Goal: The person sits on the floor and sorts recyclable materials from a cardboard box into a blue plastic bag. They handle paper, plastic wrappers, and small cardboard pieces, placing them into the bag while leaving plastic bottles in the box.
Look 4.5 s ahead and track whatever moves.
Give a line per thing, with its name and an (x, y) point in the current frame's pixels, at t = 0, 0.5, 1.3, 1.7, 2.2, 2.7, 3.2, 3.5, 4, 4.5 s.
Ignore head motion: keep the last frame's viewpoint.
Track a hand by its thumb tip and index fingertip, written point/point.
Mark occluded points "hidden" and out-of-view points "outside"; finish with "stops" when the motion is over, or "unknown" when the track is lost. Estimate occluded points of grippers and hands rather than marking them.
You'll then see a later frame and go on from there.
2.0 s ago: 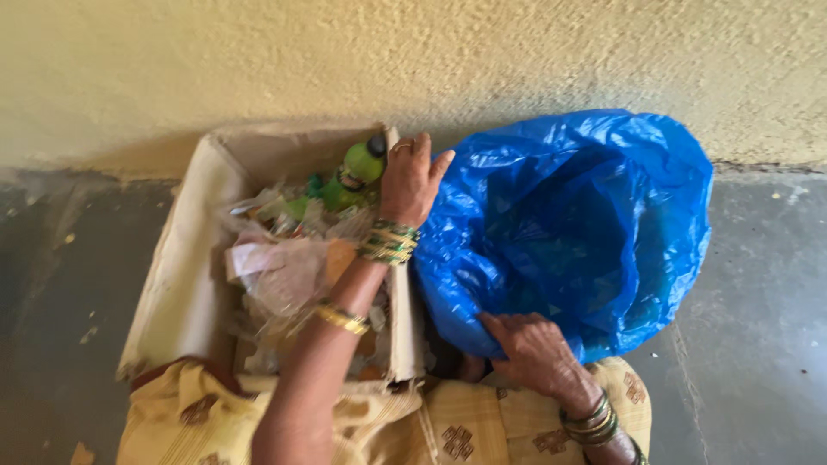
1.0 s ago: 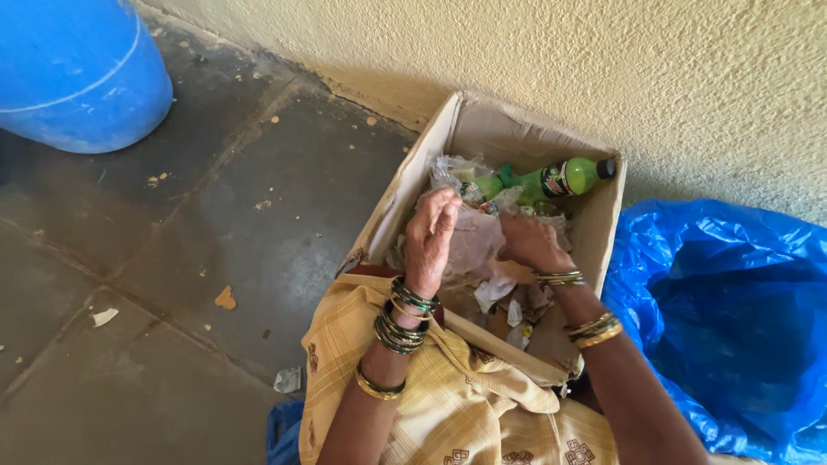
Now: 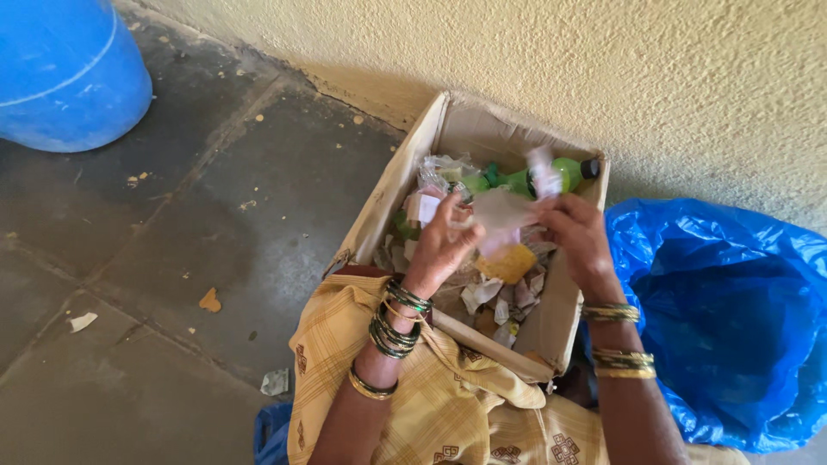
pale pink plastic wrapper: (507, 213) (503, 241) (675, 299) (662, 337) stops
yellow and white card piece: (507, 261) (507, 261) (507, 261) (504, 257) (507, 256) (492, 234) (478, 240) (493, 245) (497, 250) (730, 303)
white paper scrap: hidden hidden (530, 226) hidden hidden hidden (720, 300) (771, 339) (717, 321) hidden
clear plastic pouch: hidden hidden hidden hidden hidden (468, 192) (469, 168) (497, 175) (500, 188) (509, 219)
left hand: (475, 234)/(460, 197) (477, 258)/(491, 253) (421, 209)/(444, 197) (439, 212)/(450, 199) (455, 220)/(465, 208) (497, 249)/(479, 208) (456, 228)/(460, 209) (469, 228)/(476, 222) (474, 224)/(477, 236) (474, 230)/(485, 232)
right hand: (542, 215)/(534, 213) (488, 266)/(500, 252) (668, 285)/(689, 261) (505, 253)/(516, 210) (521, 255)/(523, 251) (506, 286)/(504, 264) (720, 315)/(711, 307) (752, 326)/(777, 313) (529, 269)/(532, 259) (746, 335)/(762, 331)

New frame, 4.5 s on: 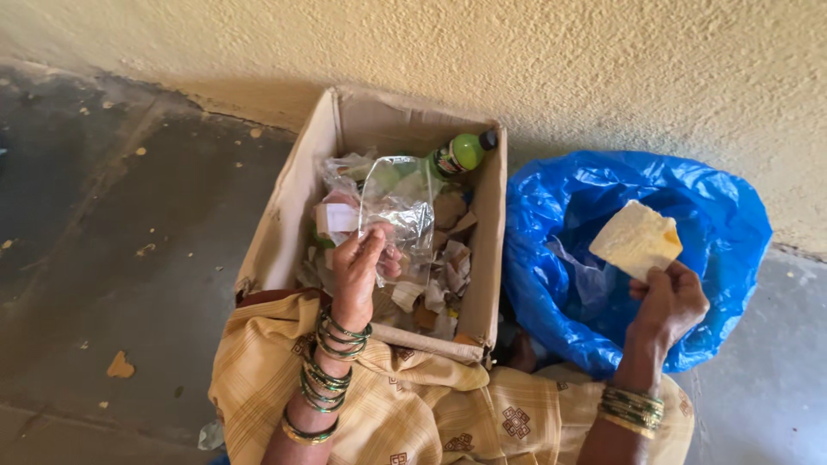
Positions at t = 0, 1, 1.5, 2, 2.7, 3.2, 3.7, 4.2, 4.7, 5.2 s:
yellow and white card piece: (636, 240) (579, 244) stops
clear plastic pouch: (397, 217) (478, 278) (478, 299) (606, 218) (597, 239) stops
bunch of clear wrappers and paper: hidden hidden hidden hidden hidden hidden hidden (433, 231) (427, 229) (388, 243)
left hand: (377, 232)/(391, 230) (458, 307)/(460, 248) (464, 314)/(454, 304) (313, 221)/(326, 225) (355, 219)/(355, 237) (352, 219)/(359, 225) (349, 220)/(359, 227) (351, 217)/(359, 211) (399, 241)/(393, 219) (401, 254)/(403, 235)
right hand: (651, 268)/(663, 260) (480, 313)/(498, 267) (504, 312)/(510, 310) (587, 262)/(601, 234) (428, 249)/(428, 205) (419, 255)/(425, 239) (422, 265)/(420, 255) (423, 237)/(438, 237) (436, 231)/(434, 225) (413, 317)/(401, 290)

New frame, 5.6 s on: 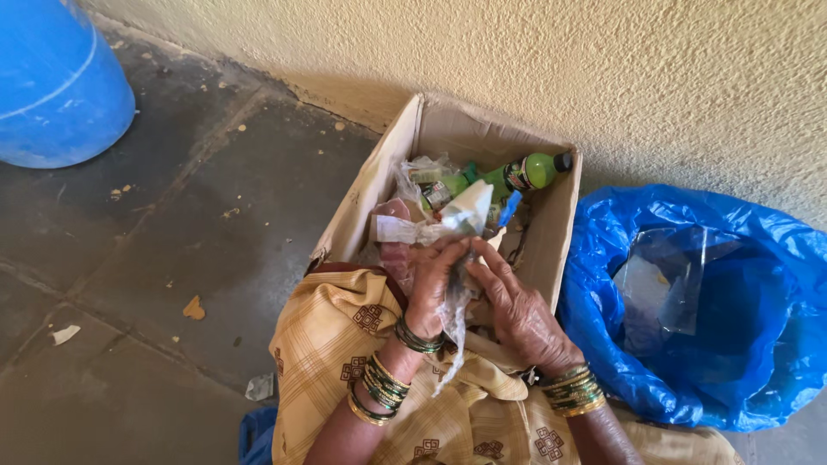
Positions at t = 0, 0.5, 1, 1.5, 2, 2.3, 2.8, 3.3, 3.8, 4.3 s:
bunch of clear wrappers and paper: (459, 245) (467, 258) (460, 246) (451, 247) (451, 251) (456, 251) (481, 250) (477, 253) stops
small cardboard scrap: hidden (465, 230) (569, 276) (680, 320) stops
brown cardboard piece: hidden hidden (480, 295) (479, 293) (522, 303) (699, 321) (686, 325) (686, 325) hidden hidden
long tan cardboard piece: (492, 243) (493, 240) (493, 237) (482, 237) (480, 230) (490, 245) (532, 266) (528, 286) (614, 282) (710, 337)
blue plastic strip: (509, 209) (511, 205) (514, 194) (500, 192) (491, 185) (510, 202) (544, 245) (542, 260) stops
left hand: (461, 242)/(470, 237) (486, 265)/(495, 246) (474, 263)/(483, 237) (466, 261)/(474, 235) (461, 258)/(477, 232) (472, 266)/(482, 238) (500, 300)/(495, 267) (489, 284)/(488, 271) (487, 283)/(483, 262) (485, 285)/(481, 255)
right hand: (494, 304)/(472, 259) (506, 288)/(484, 220) (572, 287)/(578, 273) (612, 301)/(611, 294) (542, 310)/(537, 305) (701, 328)/(709, 323) (513, 269)/(520, 255) (534, 285)/(538, 263) (643, 299)/(651, 277) (583, 287)/(580, 275)

